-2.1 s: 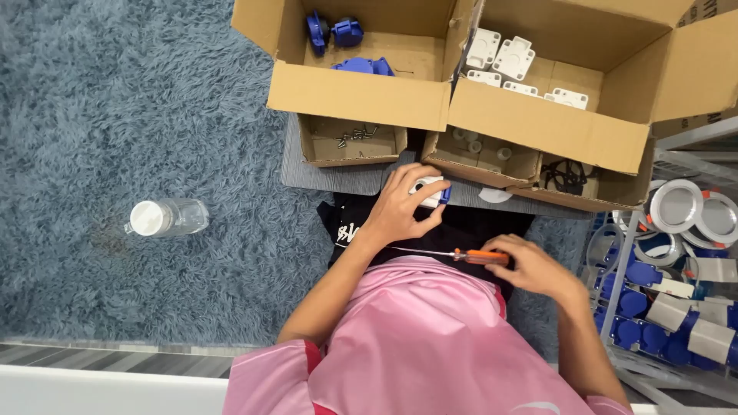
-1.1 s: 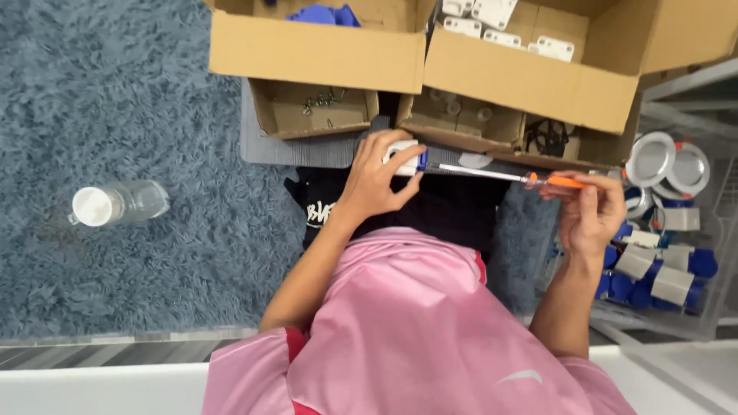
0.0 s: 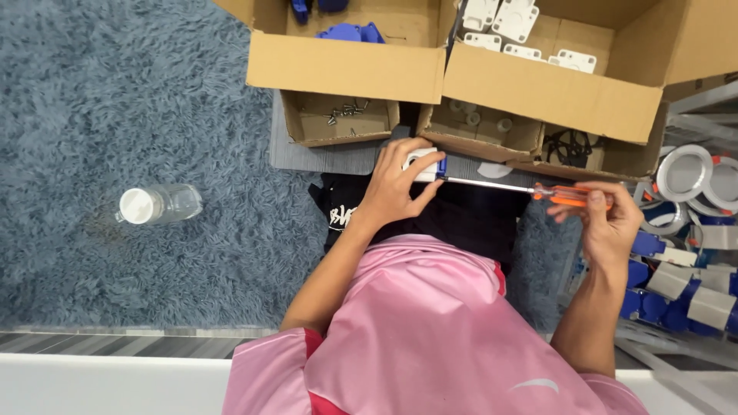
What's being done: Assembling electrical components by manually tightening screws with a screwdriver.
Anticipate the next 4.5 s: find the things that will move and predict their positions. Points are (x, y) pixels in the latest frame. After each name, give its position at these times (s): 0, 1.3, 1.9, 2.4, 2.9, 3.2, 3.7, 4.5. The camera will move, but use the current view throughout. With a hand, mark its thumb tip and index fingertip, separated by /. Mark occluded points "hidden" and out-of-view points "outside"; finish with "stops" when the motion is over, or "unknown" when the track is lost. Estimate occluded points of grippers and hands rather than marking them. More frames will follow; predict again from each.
right hand: (593, 189)/(579, 189) (555, 212)/(567, 194) (550, 212)/(564, 195) (552, 207)/(560, 194) (553, 204)/(562, 188) (571, 182)/(553, 189) (553, 203)/(558, 184) (553, 198)/(563, 188)

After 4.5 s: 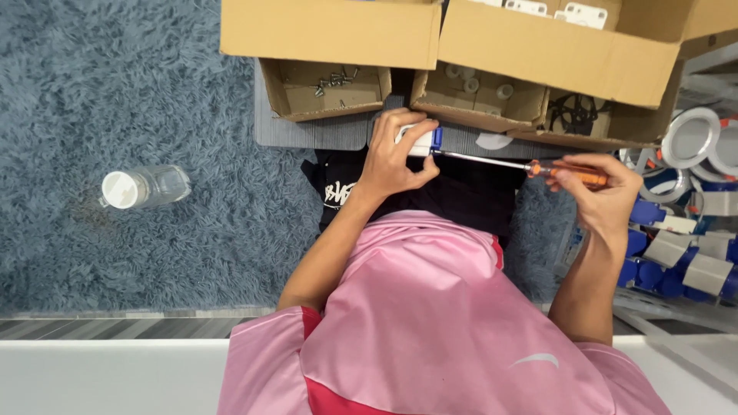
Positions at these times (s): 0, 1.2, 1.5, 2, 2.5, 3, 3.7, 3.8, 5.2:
orange-handled screwdriver: (529, 167) (532, 164) (531, 165) (532, 164) (535, 164) (533, 164) (544, 169) (546, 171) (553, 164)
right hand: (555, 170)/(566, 159) (561, 173)/(568, 160) (570, 156)/(560, 166) (560, 170)/(563, 154) (558, 180)/(573, 162) (559, 175)/(565, 162) (571, 176)/(581, 167) (573, 178)/(583, 169) (598, 170)/(601, 166)

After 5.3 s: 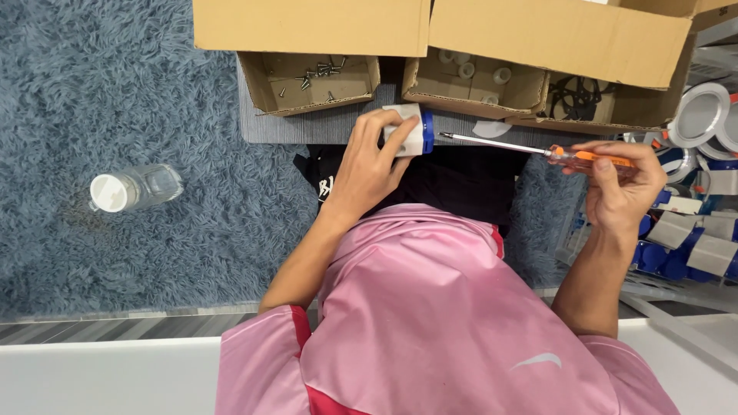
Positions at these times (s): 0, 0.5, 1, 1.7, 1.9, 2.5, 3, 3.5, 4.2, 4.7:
orange-handled screwdriver: (550, 152) (533, 155) (525, 157) (526, 155) (521, 158) (523, 156) stops
left hand: (409, 145)/(414, 119) (408, 149)/(415, 123) (430, 158)/(418, 117) stops
right hand: (598, 157)/(601, 150) (577, 156)/(578, 150) (567, 155)/(556, 153) (549, 177)/(564, 165) (569, 150)/(548, 147) (539, 176)/(554, 146) (550, 171)/(564, 151) (556, 159)/(569, 143) (553, 167)/(569, 153) (556, 164)/(567, 151)

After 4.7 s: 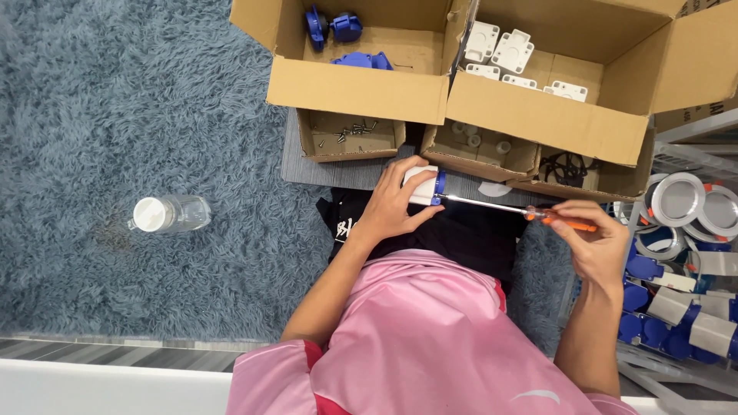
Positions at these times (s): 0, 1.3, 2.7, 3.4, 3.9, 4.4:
orange-handled screwdriver: (527, 212) (524, 213) (534, 220) (459, 245) stops
left hand: (441, 206)/(434, 172) (434, 195)/(434, 165) (427, 196)/(434, 193) (358, 139)/(360, 138) (410, 187)/(412, 175) (439, 206)/(435, 168)
right hand: (551, 222)/(560, 212) (565, 209)/(549, 210) (563, 225)/(563, 219) (477, 239)/(472, 234) (474, 239)/(470, 232) (473, 239)/(469, 229)

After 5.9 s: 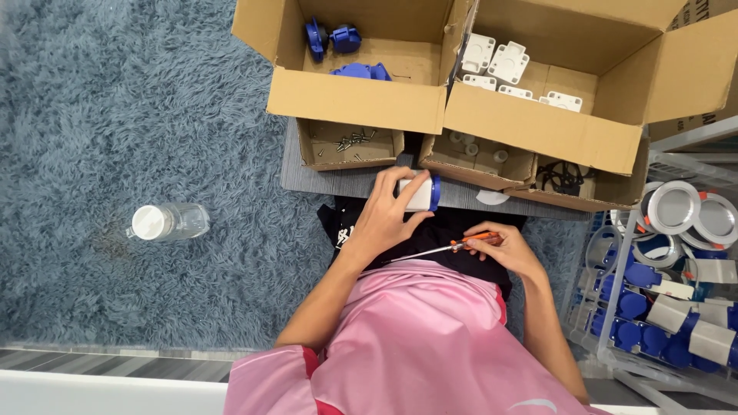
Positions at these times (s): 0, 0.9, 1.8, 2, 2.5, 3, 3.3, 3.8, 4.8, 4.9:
orange-handled screwdriver: (453, 246) (453, 246) (453, 247) (453, 247) (453, 247) (453, 247) (453, 247) (453, 247) (522, 227) (522, 227)
left hand: (429, 211)/(427, 173) (434, 211)/(436, 196) (433, 211)/(438, 196) (433, 211)/(438, 196) (432, 211)/(440, 196) (431, 211)/(441, 196) (431, 211)/(442, 197) (431, 211)/(443, 197) (431, 208)/(432, 201) (430, 209)/(432, 201)
right hand: (469, 244)/(465, 234) (469, 243)/(465, 233) (467, 253)/(464, 234) (466, 253)/(464, 234) (467, 252)/(465, 234) (467, 252)/(464, 232) (467, 252)/(465, 233) (467, 252)/(465, 233) (553, 237)/(555, 226) (551, 236)/(554, 225)

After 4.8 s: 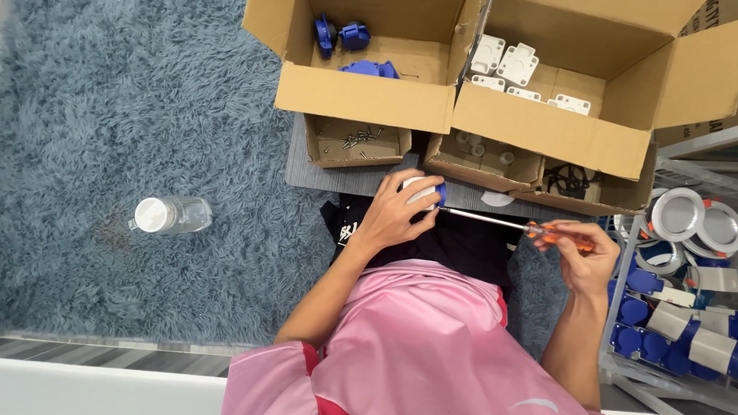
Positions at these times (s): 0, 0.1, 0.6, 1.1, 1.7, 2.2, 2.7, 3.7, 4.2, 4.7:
right hand: (557, 239)/(560, 228) (555, 238)/(559, 227) (554, 236)/(557, 226) (554, 237)/(558, 227) (554, 236)/(557, 227) (549, 240)/(555, 229) (547, 241)/(556, 230) (544, 238)/(542, 228) (539, 247)/(548, 234) (552, 235)/(554, 231)

